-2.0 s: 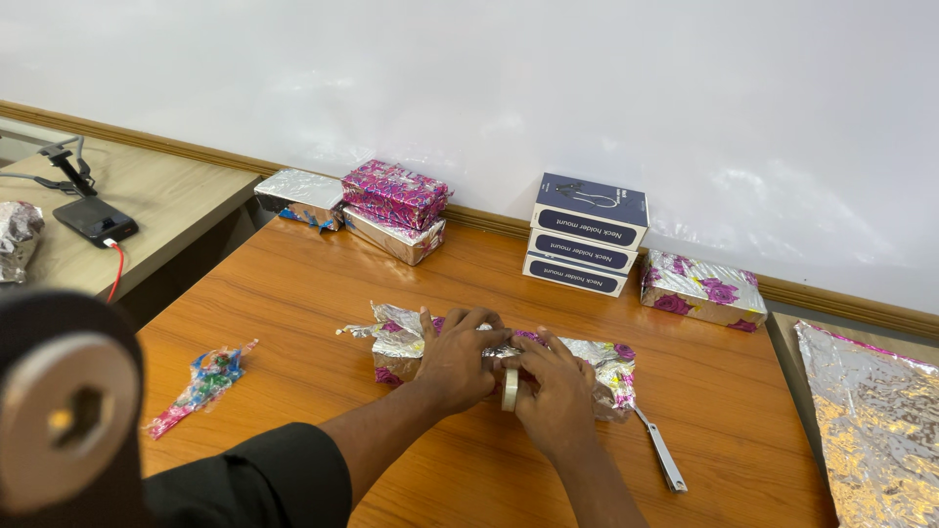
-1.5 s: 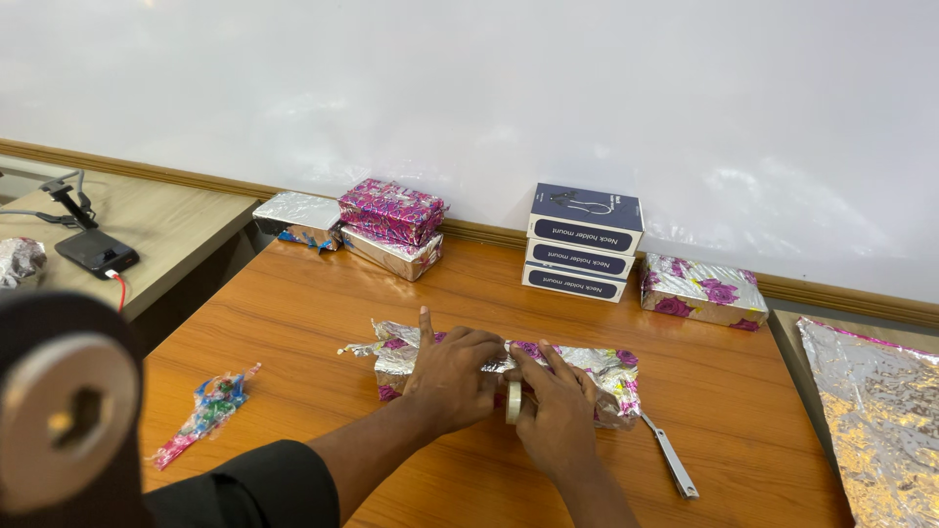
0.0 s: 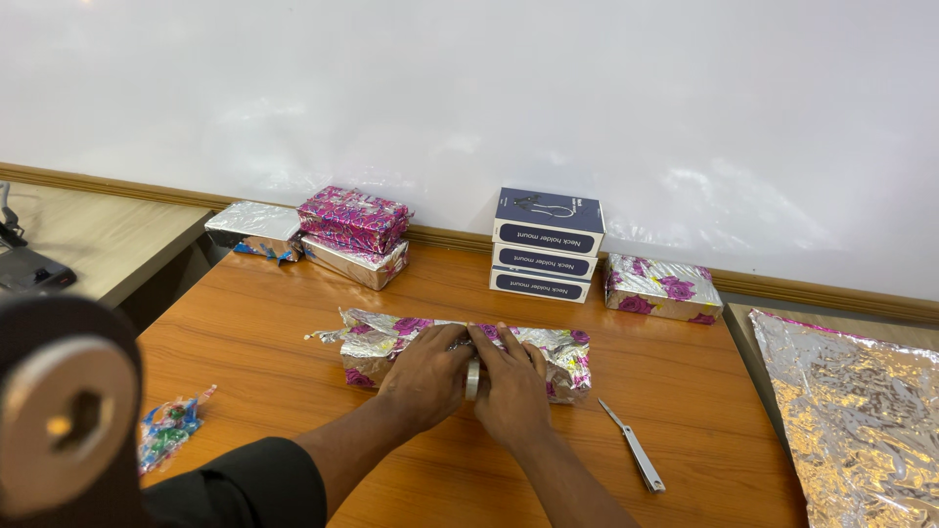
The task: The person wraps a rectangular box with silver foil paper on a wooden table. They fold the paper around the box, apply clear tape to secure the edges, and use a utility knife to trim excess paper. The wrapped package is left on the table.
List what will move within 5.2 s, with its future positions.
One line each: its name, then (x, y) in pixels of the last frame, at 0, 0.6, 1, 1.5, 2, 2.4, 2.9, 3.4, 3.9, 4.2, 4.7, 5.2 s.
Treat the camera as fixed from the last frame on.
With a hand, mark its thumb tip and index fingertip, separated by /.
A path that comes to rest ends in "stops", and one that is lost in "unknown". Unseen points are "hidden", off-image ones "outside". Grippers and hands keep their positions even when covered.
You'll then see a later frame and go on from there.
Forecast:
silver utility knife: (637, 452) (628, 444) (606, 438) (593, 321) (501, 355) (501, 351) (491, 357) (487, 353) (484, 356) hidden hidden hidden
left hand: (461, 367)/(473, 352) (454, 377)/(477, 348) (460, 371)/(475, 355) (473, 361)/(476, 358) (469, 363)/(466, 362) (472, 353)/(475, 360) (470, 345)/(459, 363) (469, 349)/(461, 366) (479, 348)/(461, 366) (471, 357)/(469, 370) stops
right hand: (488, 378)/(472, 323) (585, 451)/(606, 423) (602, 423)/(609, 399) (586, 325)/(578, 301) (499, 355)/(485, 344) (495, 351)/(485, 345) (499, 360)/(474, 349) (496, 361)/(470, 350) (501, 364)/(475, 350) (493, 361)/(474, 351) stops

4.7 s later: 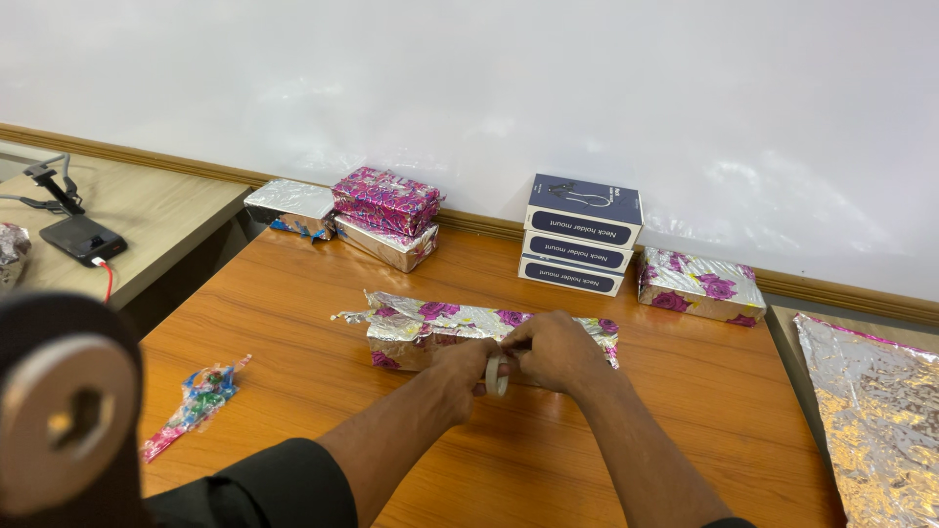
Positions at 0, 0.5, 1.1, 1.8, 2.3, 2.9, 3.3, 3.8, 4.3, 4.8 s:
roll of clear tape: (496, 375) (489, 377) (493, 383) (489, 386) (486, 387) (480, 389) (477, 383) (478, 377) (467, 394) (452, 401)
silver utility knife: hidden hidden hidden (562, 350) (559, 349) (556, 344) (584, 348) (557, 361) (566, 375) (561, 381)
left hand: (498, 346)/(502, 354) (498, 351)/(497, 358) (505, 360)/(497, 365) (504, 353)/(496, 359) (500, 354)/(493, 359) (494, 357)/(485, 366) (494, 360)/(489, 363) (502, 355)/(482, 364) (488, 372)/(486, 378) (464, 382)/(464, 383)
right hand: (519, 355)/(503, 341) (519, 352)/(500, 345) (527, 357)/(510, 355) (513, 352)/(516, 342) (507, 347)/(510, 337) (501, 364)/(507, 350) (516, 342)/(511, 336) (501, 346)/(510, 340) (500, 358)/(506, 339) (488, 351)/(500, 337)

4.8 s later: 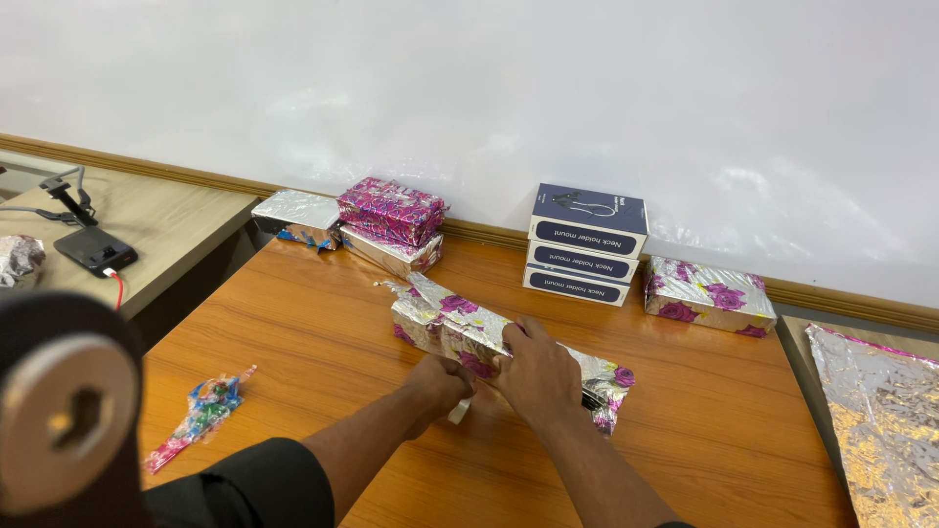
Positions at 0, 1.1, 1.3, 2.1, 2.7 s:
long box in floral silver foil: (503, 349) (522, 346) stops
roll of clear tape: (459, 409) (439, 380) (436, 382) (426, 397) (415, 412)
silver utility knife: (569, 392) hidden hidden (479, 406) (496, 422)
left hand: (471, 390)/(471, 391) (451, 377)/(436, 369) (448, 384)/(433, 376) (439, 418)/(440, 398) (451, 404)/(461, 383)
right hand: (496, 360)/(508, 347) (548, 341)/(553, 339) (534, 353)/(536, 343) (473, 422)/(475, 397) (483, 496)/(501, 441)

